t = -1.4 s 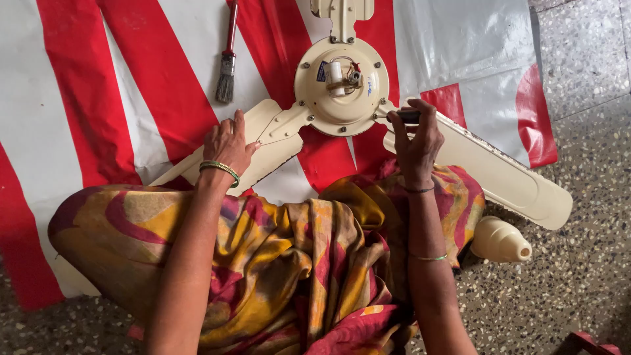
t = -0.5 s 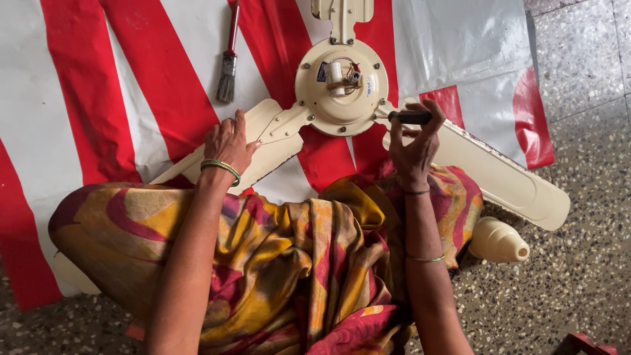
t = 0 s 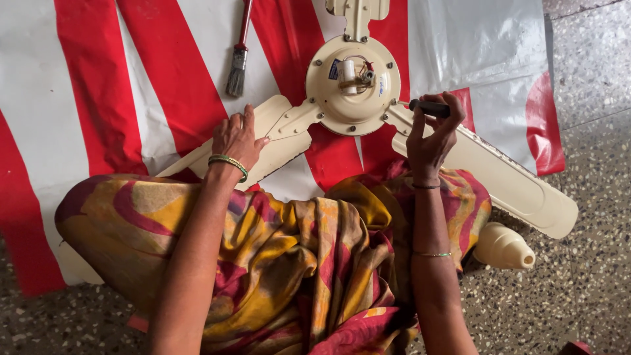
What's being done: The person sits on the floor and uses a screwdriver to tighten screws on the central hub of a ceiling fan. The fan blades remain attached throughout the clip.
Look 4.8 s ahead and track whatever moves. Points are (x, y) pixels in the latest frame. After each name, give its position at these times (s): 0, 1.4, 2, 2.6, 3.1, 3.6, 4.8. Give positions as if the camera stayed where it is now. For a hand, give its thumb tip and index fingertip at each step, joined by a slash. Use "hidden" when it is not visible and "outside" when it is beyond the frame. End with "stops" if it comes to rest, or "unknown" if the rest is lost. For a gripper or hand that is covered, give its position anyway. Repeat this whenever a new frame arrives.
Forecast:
right hand: (420, 107)/(445, 91) (414, 110)/(439, 85) (415, 111)/(441, 91) (411, 103)/(441, 91) (408, 105)/(427, 83) (413, 103)/(447, 84) (414, 104)/(450, 87)

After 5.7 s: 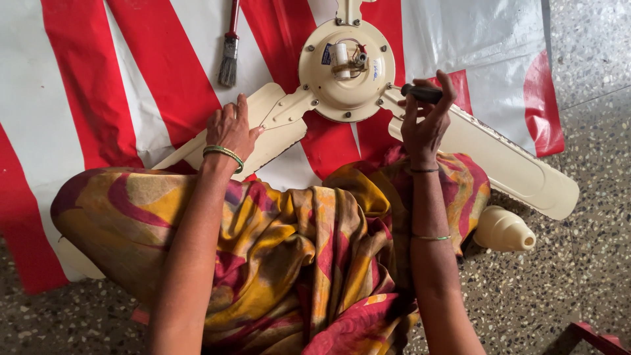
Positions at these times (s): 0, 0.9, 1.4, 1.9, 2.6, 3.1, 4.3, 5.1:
right hand: (411, 93)/(440, 71) (396, 97)/(424, 78) (403, 97)/(438, 75) (397, 95)/(426, 85) (400, 94)/(427, 85) (403, 101)/(421, 79) (402, 100)/(427, 79) (406, 99)/(432, 79)

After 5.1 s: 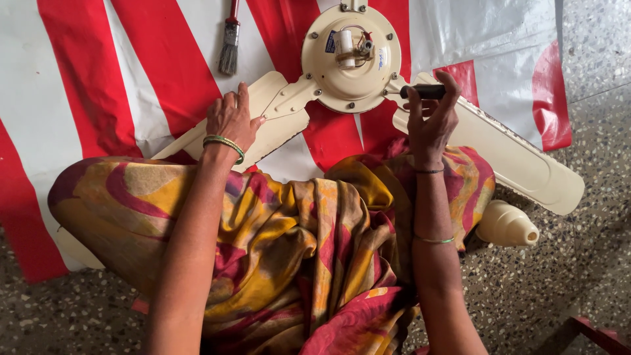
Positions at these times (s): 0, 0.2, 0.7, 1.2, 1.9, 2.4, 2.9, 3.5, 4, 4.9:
black-handled screwdriver: (416, 92) (416, 92) (418, 90) (426, 81) (422, 78) (424, 75) (428, 76) (422, 79) (420, 79) (425, 81)
right hand: (410, 88)/(437, 67) (410, 98)/(442, 69) (411, 90)/(447, 68) (420, 81)/(455, 61) (418, 85)/(445, 58) (419, 79)/(446, 60) (422, 73)/(453, 58) (415, 74)/(436, 65) (416, 79)/(435, 64) (420, 78)/(448, 63)

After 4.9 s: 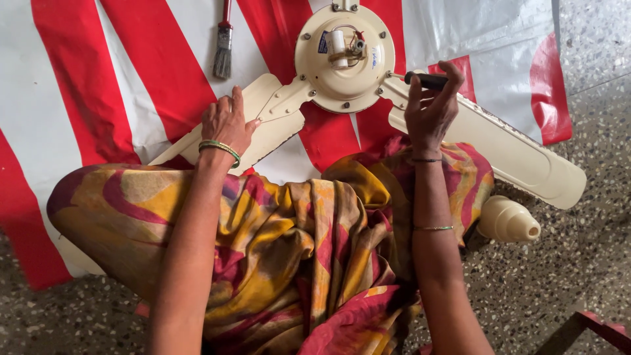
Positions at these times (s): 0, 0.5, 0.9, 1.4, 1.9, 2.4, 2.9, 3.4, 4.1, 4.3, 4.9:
black-handled screwdriver: (420, 80) (418, 81) (412, 81) (411, 80) (410, 93) stops
right hand: (416, 77)/(443, 61) (412, 79)/(436, 64) (410, 86)/(429, 61) (409, 83)/(424, 67) (406, 94)/(428, 73) (399, 91)/(422, 75) (404, 91)/(422, 68) (402, 94)/(429, 68) (403, 91)/(417, 75) (402, 83)/(428, 75) (397, 88)/(421, 75)

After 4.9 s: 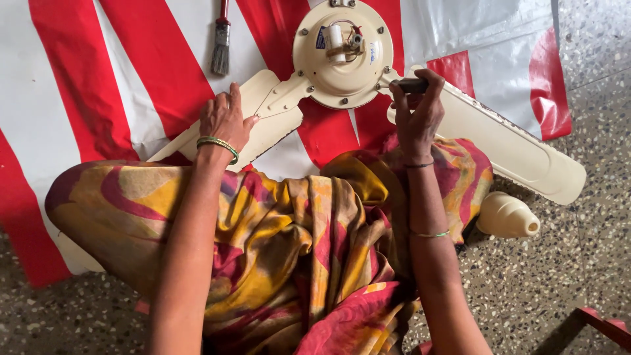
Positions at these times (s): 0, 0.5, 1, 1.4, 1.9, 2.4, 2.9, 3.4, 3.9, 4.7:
black-handled screwdriver: (405, 87) (405, 88) (403, 86) (406, 85) (403, 88) (403, 88) (403, 87) (403, 87) (418, 77) (425, 64)
right hand: (394, 84)/(418, 71) (401, 87)/(421, 64) (402, 89)/(433, 59) (395, 85)/(428, 66) (398, 89)/(413, 81) (399, 93)/(412, 71) (393, 88)/(423, 66) (393, 86)/(413, 77) (410, 72)/(437, 60) (412, 64)/(434, 53)

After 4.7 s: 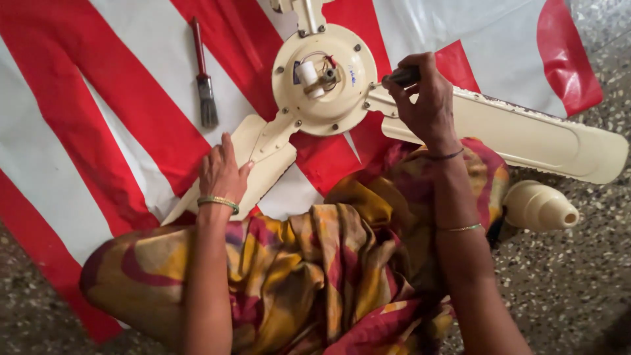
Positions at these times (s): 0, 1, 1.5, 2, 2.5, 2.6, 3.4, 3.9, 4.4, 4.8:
black-handled screwdriver: (398, 77) (400, 82) (405, 85) (404, 87) (399, 88) (398, 87) (350, 124) (398, 114) (395, 113) (380, 110)
right hand: (385, 79)/(405, 64) (395, 86)/(405, 69) (398, 91)/(422, 57) (393, 85)/(416, 68) (400, 94)/(408, 79) (398, 92)/(405, 79) (346, 127)/(365, 104) (394, 114)/(421, 89) (390, 112)/(415, 89) (378, 112)/(389, 85)

